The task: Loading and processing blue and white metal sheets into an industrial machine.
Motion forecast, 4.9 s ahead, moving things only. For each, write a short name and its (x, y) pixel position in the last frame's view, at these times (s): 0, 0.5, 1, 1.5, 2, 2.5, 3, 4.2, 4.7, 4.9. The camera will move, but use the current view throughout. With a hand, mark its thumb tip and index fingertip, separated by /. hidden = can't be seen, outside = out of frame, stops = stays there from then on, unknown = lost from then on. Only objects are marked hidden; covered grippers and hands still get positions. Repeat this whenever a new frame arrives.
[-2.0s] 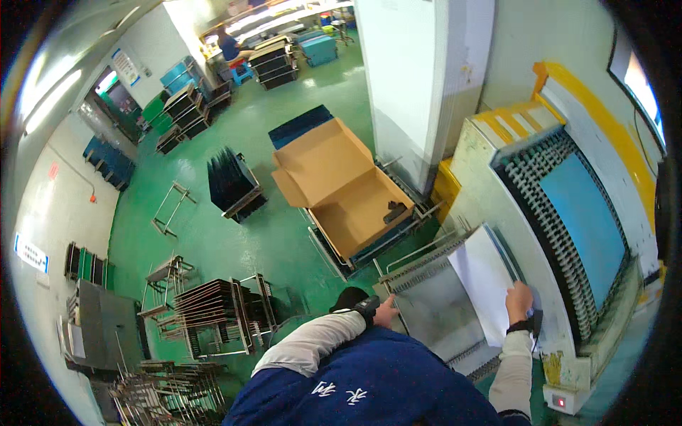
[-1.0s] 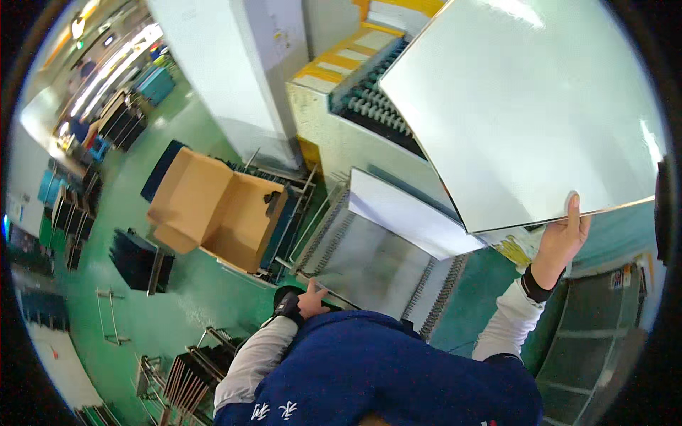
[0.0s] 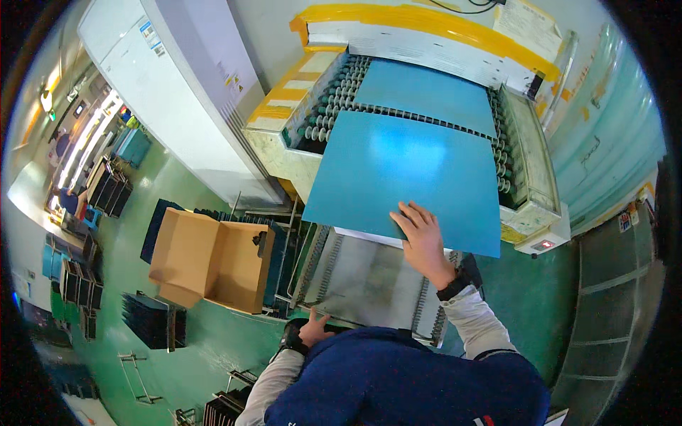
blue and white metal sheet: (409, 175) (412, 165) (413, 159) (415, 153) (416, 151) (405, 149) (410, 143) (410, 134) (409, 119) (409, 119)
right hand: (409, 235)/(398, 213) (403, 225)/(396, 200) (405, 216)/(399, 191) (405, 209)/(400, 185) (407, 207)/(402, 181) (411, 197)/(406, 173) (409, 186)/(406, 165) (404, 169)/(405, 152) (392, 226)/(390, 210) (391, 236)/(388, 220)

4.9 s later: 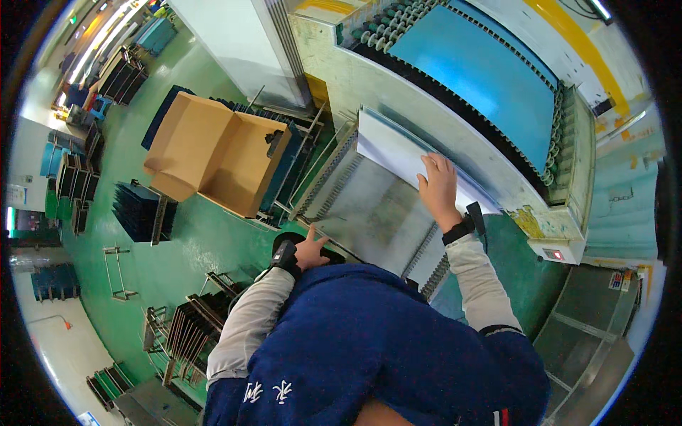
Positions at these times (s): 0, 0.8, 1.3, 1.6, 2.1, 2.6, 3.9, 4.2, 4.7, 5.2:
blue and white metal sheet: (416, 163) (411, 162) (409, 159) (406, 161) (515, 92) (608, 101) (469, 116) (472, 114) (475, 108) (477, 100)
left hand: (327, 263)/(328, 238) (330, 262)/(330, 238) (328, 261)/(333, 240) (324, 260)/(332, 242) (324, 257)/(328, 242) (322, 249)/(323, 237) (319, 242)/(321, 229) (316, 243)/(318, 228) (317, 243)/(318, 228) (323, 238)/(325, 233)
right hand: (421, 175)/(425, 157) (430, 164)/(437, 163) (438, 158)/(445, 156) (438, 169)/(443, 164) (592, 180)/(592, 172) (595, 223)/(603, 213) (438, 180)/(451, 154) (441, 175)/(455, 149) (445, 166)/(459, 138) (443, 159)/(461, 130)

